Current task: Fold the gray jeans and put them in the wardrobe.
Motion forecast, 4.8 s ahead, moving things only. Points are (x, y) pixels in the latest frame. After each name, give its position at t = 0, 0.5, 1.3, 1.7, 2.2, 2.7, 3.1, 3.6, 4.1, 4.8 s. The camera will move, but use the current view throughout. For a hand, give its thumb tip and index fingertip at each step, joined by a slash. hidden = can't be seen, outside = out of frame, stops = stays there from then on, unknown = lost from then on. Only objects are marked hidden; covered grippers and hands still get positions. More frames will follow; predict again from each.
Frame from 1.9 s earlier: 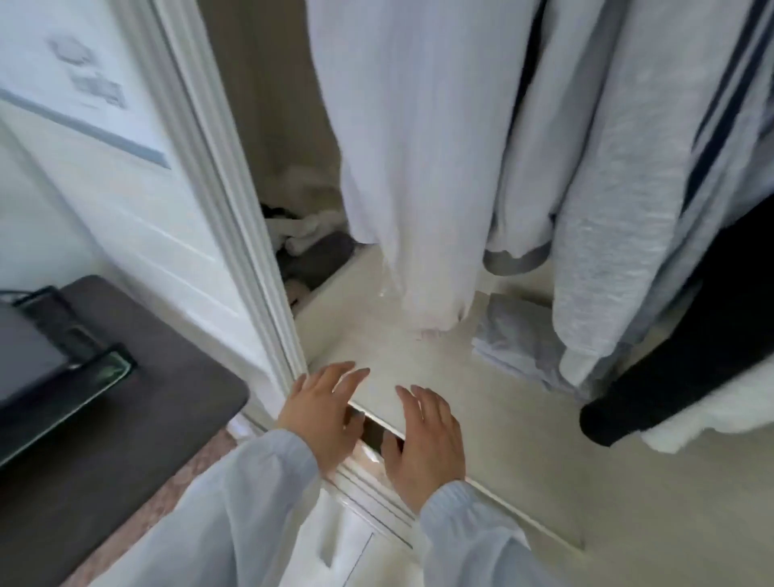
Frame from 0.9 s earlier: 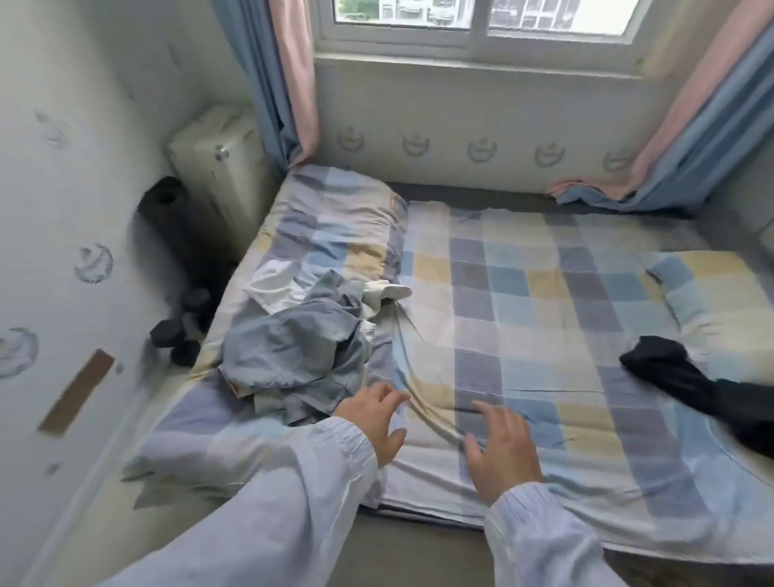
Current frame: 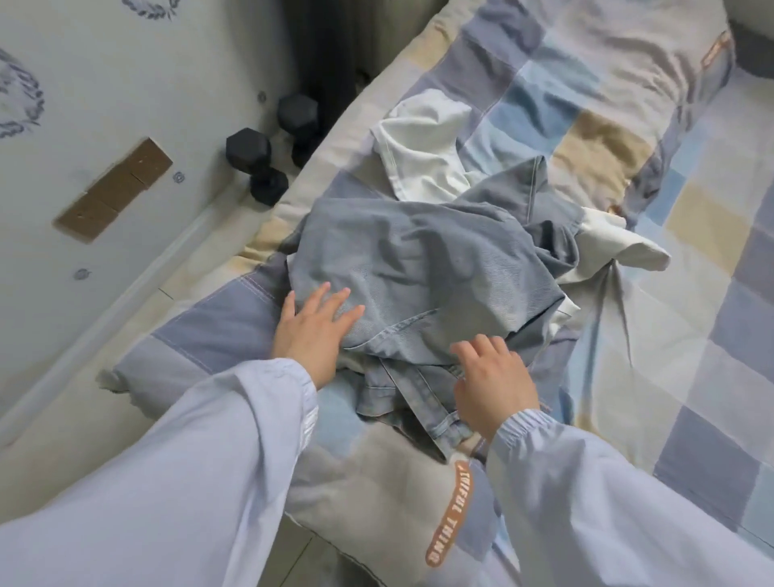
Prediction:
gray jeans: (429, 284) (447, 276) hidden hidden hidden hidden hidden hidden outside (705, 434)
left hand: (331, 343)/(361, 298) (363, 199)/(372, 210) unknown
right hand: (466, 379)/(455, 350) (550, 271)/(538, 261) unknown

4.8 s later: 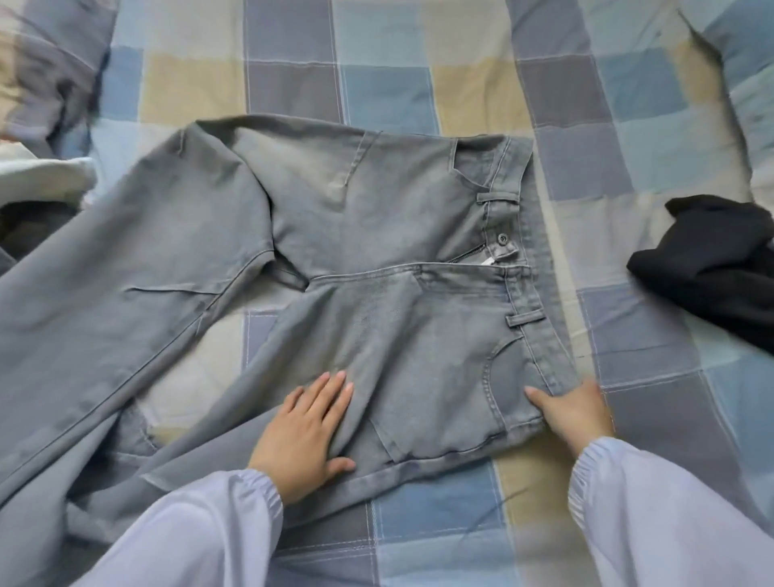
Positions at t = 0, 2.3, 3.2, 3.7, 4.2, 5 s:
gray jeans: (321, 315) (353, 414) (429, 412) (408, 421) (618, 486) (351, 262)
left hand: (356, 473)/(343, 401) (202, 322)/(187, 287) (361, 267)/(357, 266) (369, 324)/(358, 306) outside/(369, 562) (266, 339)/(244, 321)
right hand: (521, 390)/(562, 391) (553, 373)/(590, 337) (653, 438)/(655, 454) (618, 420)/(628, 424) outside/(729, 399) (379, 376)/(392, 388)

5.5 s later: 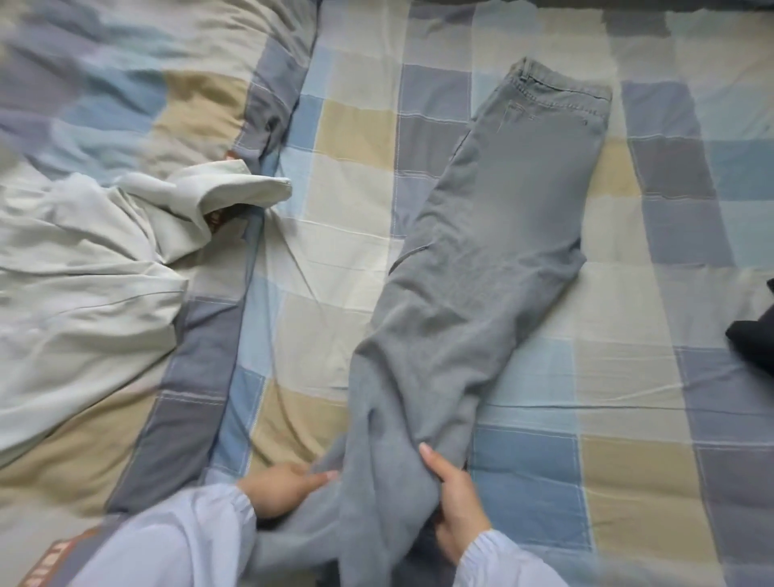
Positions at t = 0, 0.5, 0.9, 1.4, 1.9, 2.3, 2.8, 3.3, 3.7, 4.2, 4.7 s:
gray jeans: (453, 315) (485, 380) (480, 399) (520, 397) (508, 386) (534, 351) (516, 352) (521, 359) (503, 353) (489, 358) (471, 403)
left hand: (345, 472)/(330, 492) (294, 583)/(280, 571) (447, 580)/(412, 543) (378, 466)/(390, 465) (459, 472)/(454, 393) (386, 518)/(386, 467) outside/(437, 541) (476, 545)/(445, 515) outside outside outside
right hand: (407, 449)/(399, 452) (513, 573)/(524, 580) outside (588, 556)/(561, 544) (684, 552)/(652, 529) outside (502, 550)/(530, 544) outside (464, 583)/(446, 578) outside outside

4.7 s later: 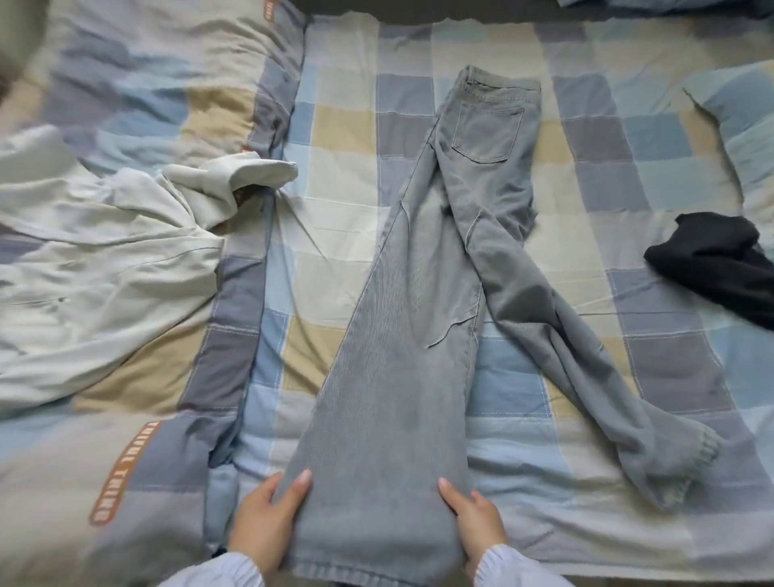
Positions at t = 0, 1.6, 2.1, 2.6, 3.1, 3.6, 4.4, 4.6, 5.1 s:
gray jeans: (447, 297) (492, 284) (469, 302) (422, 321) (387, 358) (376, 355) (389, 348) (390, 344) hidden
left hand: (311, 471)/(313, 475) (554, 377)/(550, 407) (436, 371)/(455, 386) (339, 409)/(359, 419) (223, 458)/(202, 484) (226, 477)/(230, 492) (285, 491)/(283, 508) (275, 510)/(272, 521) unknown
right hand: (432, 487)/(432, 491) (600, 486)/(574, 438) (500, 453)/(475, 462) (435, 411)/(399, 420) (385, 562)/(383, 565) (393, 559)/(394, 553) (367, 545)/(369, 547) (377, 567)/(378, 561) unknown

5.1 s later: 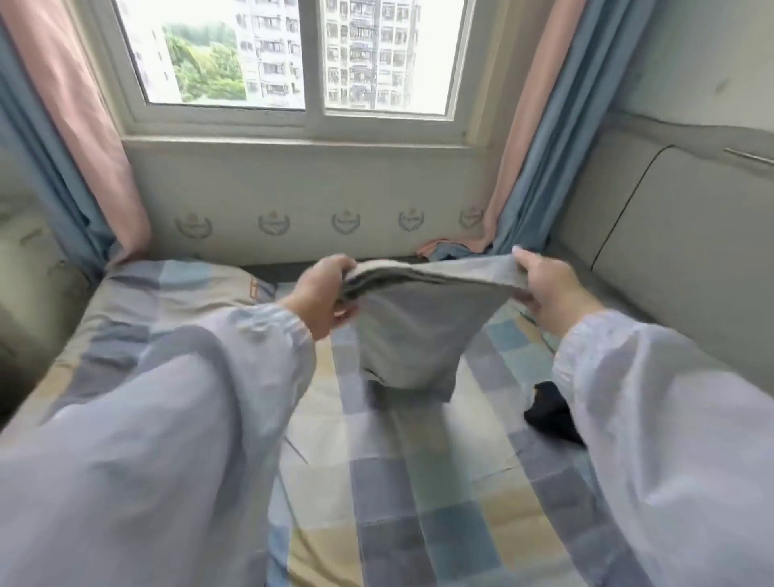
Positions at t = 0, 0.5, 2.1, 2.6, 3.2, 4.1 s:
gray jeans: (417, 327) (425, 440) (439, 159) (456, 124) (399, 452) (395, 452)
left hand: (357, 272)/(358, 280) (389, 538)/(378, 543) outside (385, 121)/(391, 124) outside outside
right hand: (507, 252)/(505, 264) (492, 540)/(496, 564) outside (531, 125)/(516, 135) (478, 568)/(485, 585) outside/(479, 574)

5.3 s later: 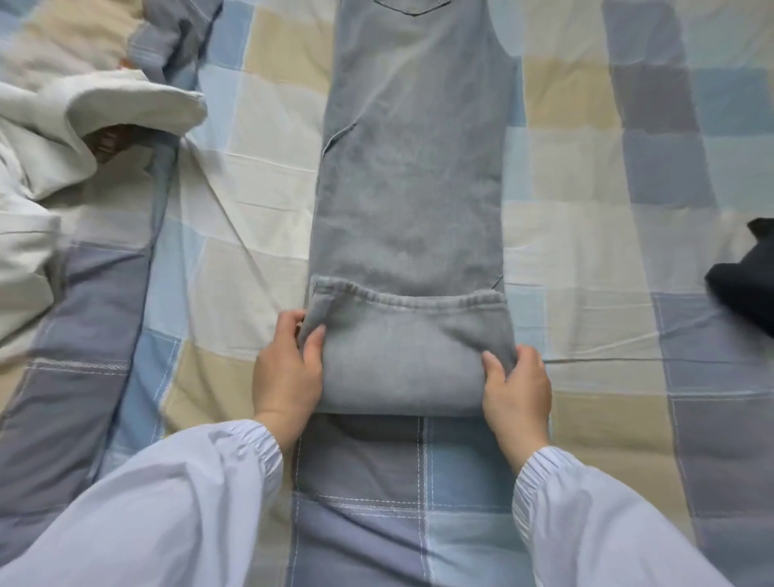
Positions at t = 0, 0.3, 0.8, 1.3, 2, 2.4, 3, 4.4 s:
gray jeans: (411, 206) (410, 206) (414, 191) (404, 330) (401, 313) (403, 301) (390, 268) (395, 304)
left hand: (316, 320)/(306, 316) (333, 312)/(297, 278) (298, 379)/(330, 362) outside (311, 445)/(292, 433) (388, 387)/(397, 341) (478, 259)/(478, 263) (264, 503)/(307, 458)
right hand: (492, 348)/(510, 348) (462, 353)/(509, 312) (499, 390)/(469, 360) (531, 576)/(523, 579) (478, 460)/(503, 470) (498, 353)/(496, 362) (469, 352)/(463, 314) (511, 532)/(479, 457)

